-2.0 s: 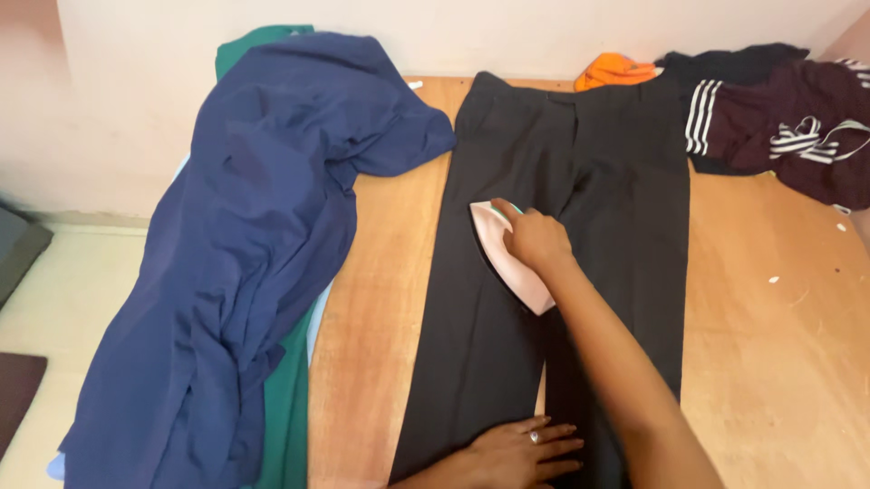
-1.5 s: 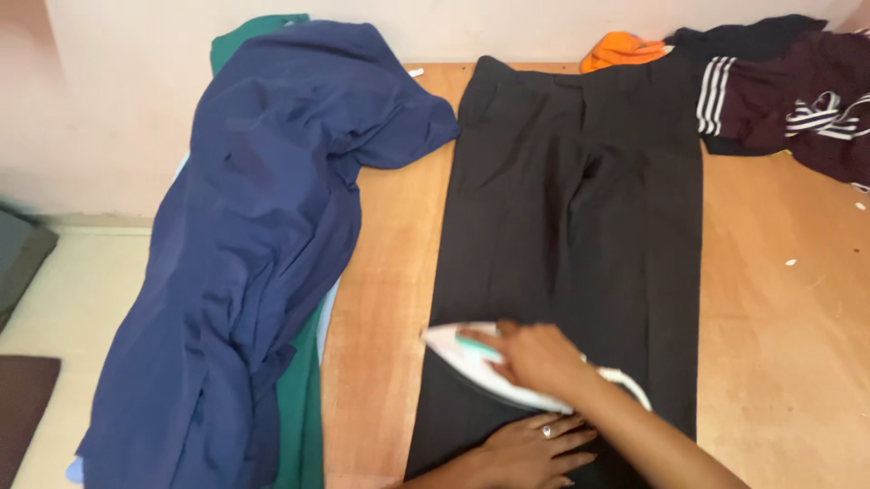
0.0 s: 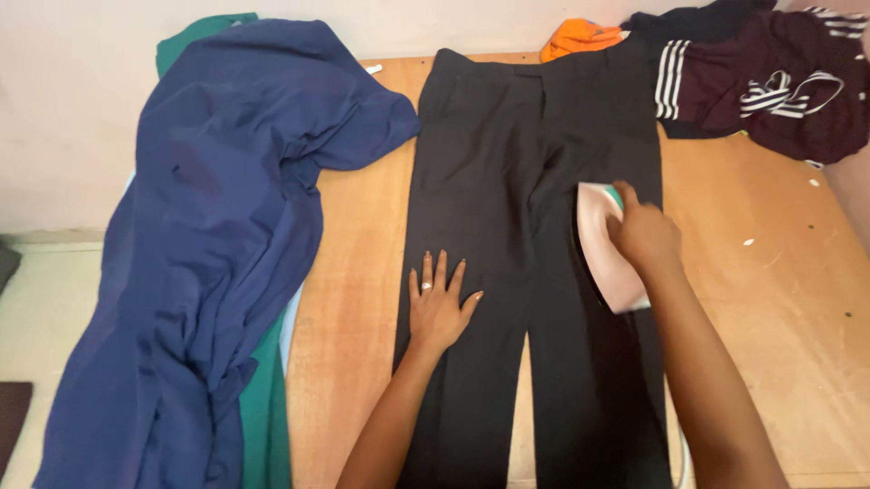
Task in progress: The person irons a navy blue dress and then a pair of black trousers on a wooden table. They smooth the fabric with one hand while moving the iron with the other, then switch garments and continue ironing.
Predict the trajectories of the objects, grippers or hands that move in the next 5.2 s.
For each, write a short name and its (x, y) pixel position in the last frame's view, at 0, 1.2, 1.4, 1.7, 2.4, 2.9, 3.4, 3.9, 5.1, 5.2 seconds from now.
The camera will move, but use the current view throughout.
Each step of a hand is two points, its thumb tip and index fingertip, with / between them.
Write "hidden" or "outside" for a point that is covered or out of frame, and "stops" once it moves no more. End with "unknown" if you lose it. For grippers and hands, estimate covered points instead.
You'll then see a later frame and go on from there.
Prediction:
white and teal clothes iron: (613, 247) (637, 263) (615, 347) (619, 282) (618, 368) (619, 314) (627, 273) (595, 393) (637, 269) (639, 249)
right hand: (609, 217)/(621, 181) (635, 237)/(639, 198) (613, 325)/(603, 284) (609, 256)/(612, 215) (613, 344)/(614, 299) (613, 289)/(618, 246) (619, 242)/(630, 205) (589, 370)/(584, 327) (634, 243)/(640, 204) (635, 223)/(645, 185)

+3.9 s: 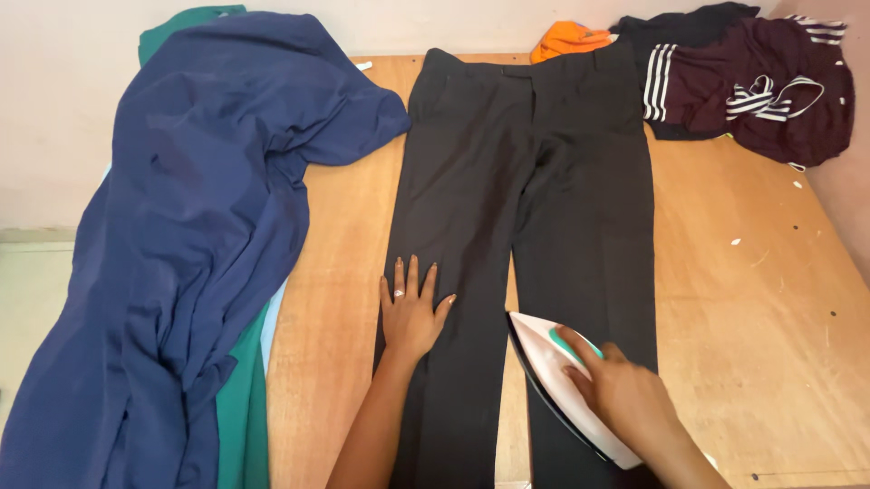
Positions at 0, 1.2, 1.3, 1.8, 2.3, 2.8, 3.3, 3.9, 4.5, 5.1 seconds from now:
white and teal clothes iron: (576, 386) (618, 263) (620, 243) (581, 377) (612, 269) (604, 323) (578, 340) (627, 254) (604, 296) (564, 368)
left hand: (452, 297)/(431, 265) (452, 296)/(431, 267) (452, 295)/(431, 264) (453, 298)/(431, 266) (452, 298)/(432, 266) (451, 297)/(431, 266) (452, 299)/(431, 267) (452, 299)/(433, 266) (461, 282)/(450, 253) (462, 282)/(450, 252)
right hand: (571, 363)/(565, 321) (614, 237)/(620, 198) (615, 217)/(624, 179) (579, 360)/(576, 315) (606, 241)/(616, 205) (604, 300)/(609, 259) (579, 320)/(577, 280) (626, 227)/(637, 191) (600, 275)/(606, 232) (560, 354)/(554, 309)

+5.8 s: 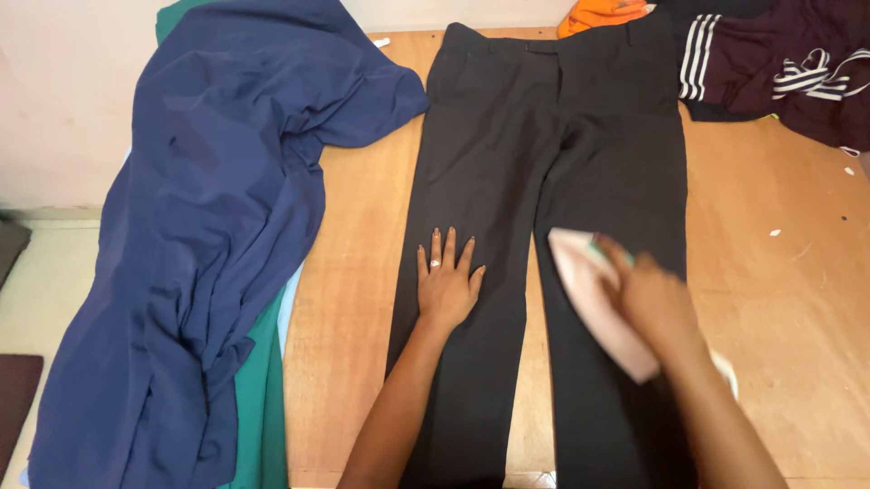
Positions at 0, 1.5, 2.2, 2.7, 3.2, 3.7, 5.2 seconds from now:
white and teal clothes iron: (602, 302) (638, 230) (638, 290) (609, 309) (636, 280) (602, 318) (591, 329)
left hand: (482, 268)/(470, 238) (483, 268)/(471, 238) (484, 268)/(471, 239) (492, 273)/(469, 239) (495, 273)/(471, 237) (494, 272)/(471, 238) (500, 327)/(476, 272)
right hand: (605, 281)/(602, 238) (628, 191)/(646, 164) (632, 256)/(645, 225) (607, 280)/(610, 243) (631, 248)/(640, 213) (600, 290)/(597, 254) (622, 314)/(612, 262)

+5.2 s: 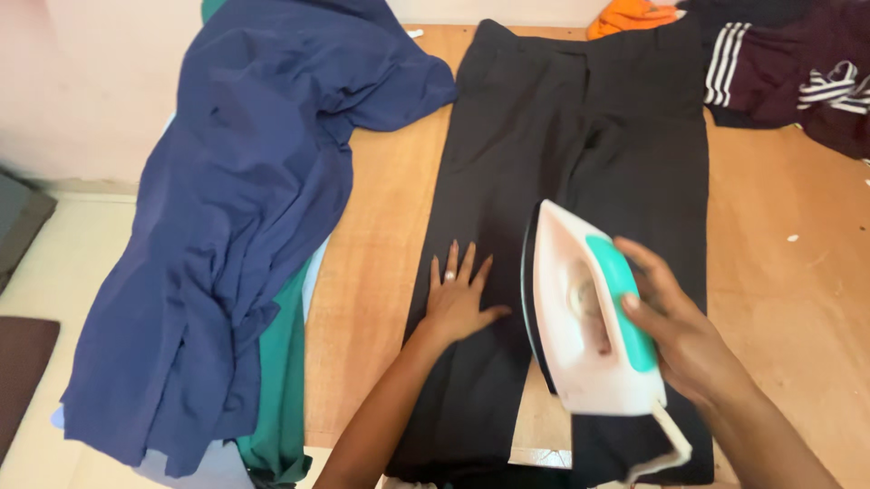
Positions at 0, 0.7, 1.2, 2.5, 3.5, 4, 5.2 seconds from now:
white and teal clothes iron: (594, 312) (473, 263) (514, 213) (488, 310) (475, 277) (479, 303) (502, 273)
left hand: (505, 312)/(485, 259) (489, 268)/(455, 225) (527, 199)/(509, 155) (505, 299)/(484, 251) (495, 260)/(470, 218) (499, 290)/(474, 246) (522, 256)/(498, 222)
right hand: (624, 298)/(618, 250) (546, 225)/(540, 213) (627, 251)/(631, 236) (630, 255)/(631, 245) stops

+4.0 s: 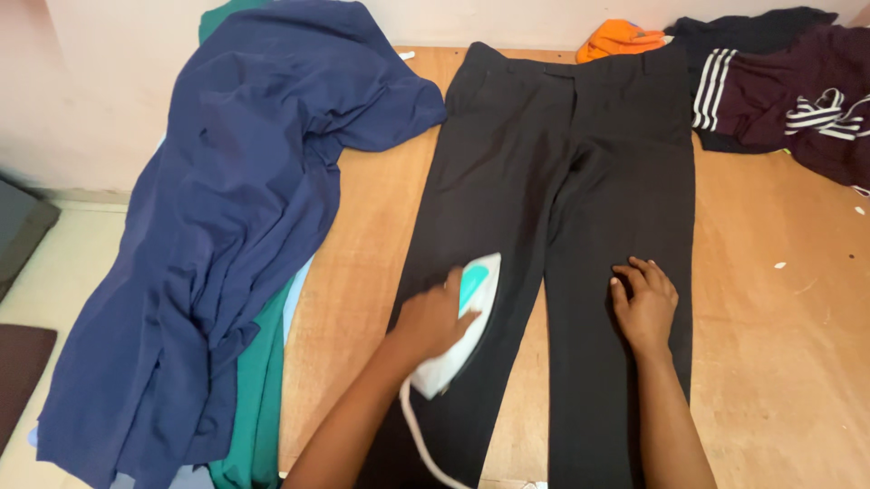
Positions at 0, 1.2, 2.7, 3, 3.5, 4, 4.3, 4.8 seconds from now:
white and teal clothes iron: (457, 325) (482, 294) (456, 352) (543, 336) (650, 358) (641, 245) (610, 321) (627, 256)
left hand: (477, 313)/(454, 267) (502, 278)/(479, 243) (485, 330)/(471, 295) (561, 342)/(546, 295) (484, 288)/(459, 248) (494, 270)/(473, 232) stops
right hand: (614, 280)/(617, 267) (614, 282)/(617, 272) (573, 311)/(573, 293) (554, 337)/(575, 284) (645, 335)/(662, 297) (635, 203)/(662, 187) (605, 287)/(620, 255) (624, 213)/(652, 203)

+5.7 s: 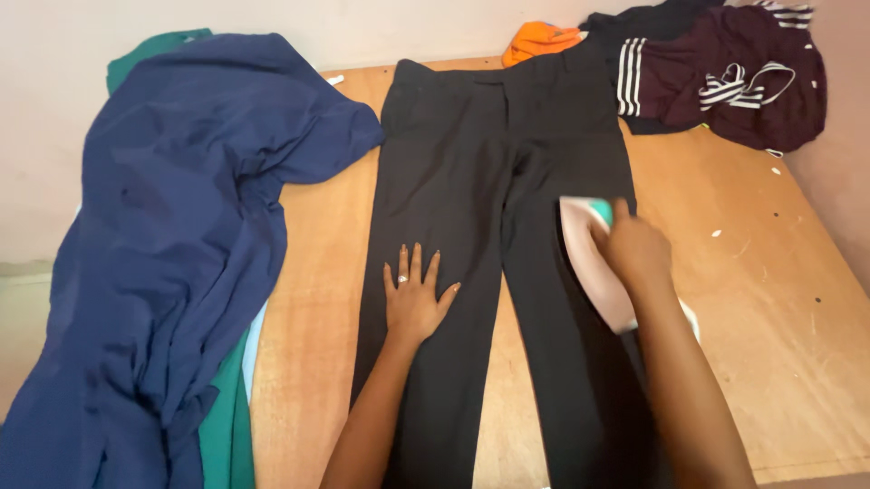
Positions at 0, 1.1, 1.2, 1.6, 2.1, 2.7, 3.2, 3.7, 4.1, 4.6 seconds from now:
white and teal clothes iron: (601, 262) (599, 237) (591, 252) (588, 356) (583, 270) (595, 260) (572, 375) (595, 257) (582, 355) (585, 273)
right hand: (591, 221)/(617, 206) (592, 206)/(614, 185) (586, 221)/(604, 197) (584, 328)/(596, 296) (581, 236)/(597, 215) (594, 227)/(616, 207) (571, 354)/(575, 312) (596, 229)/(614, 204) (583, 328)/(592, 294) (583, 245)/(600, 218)

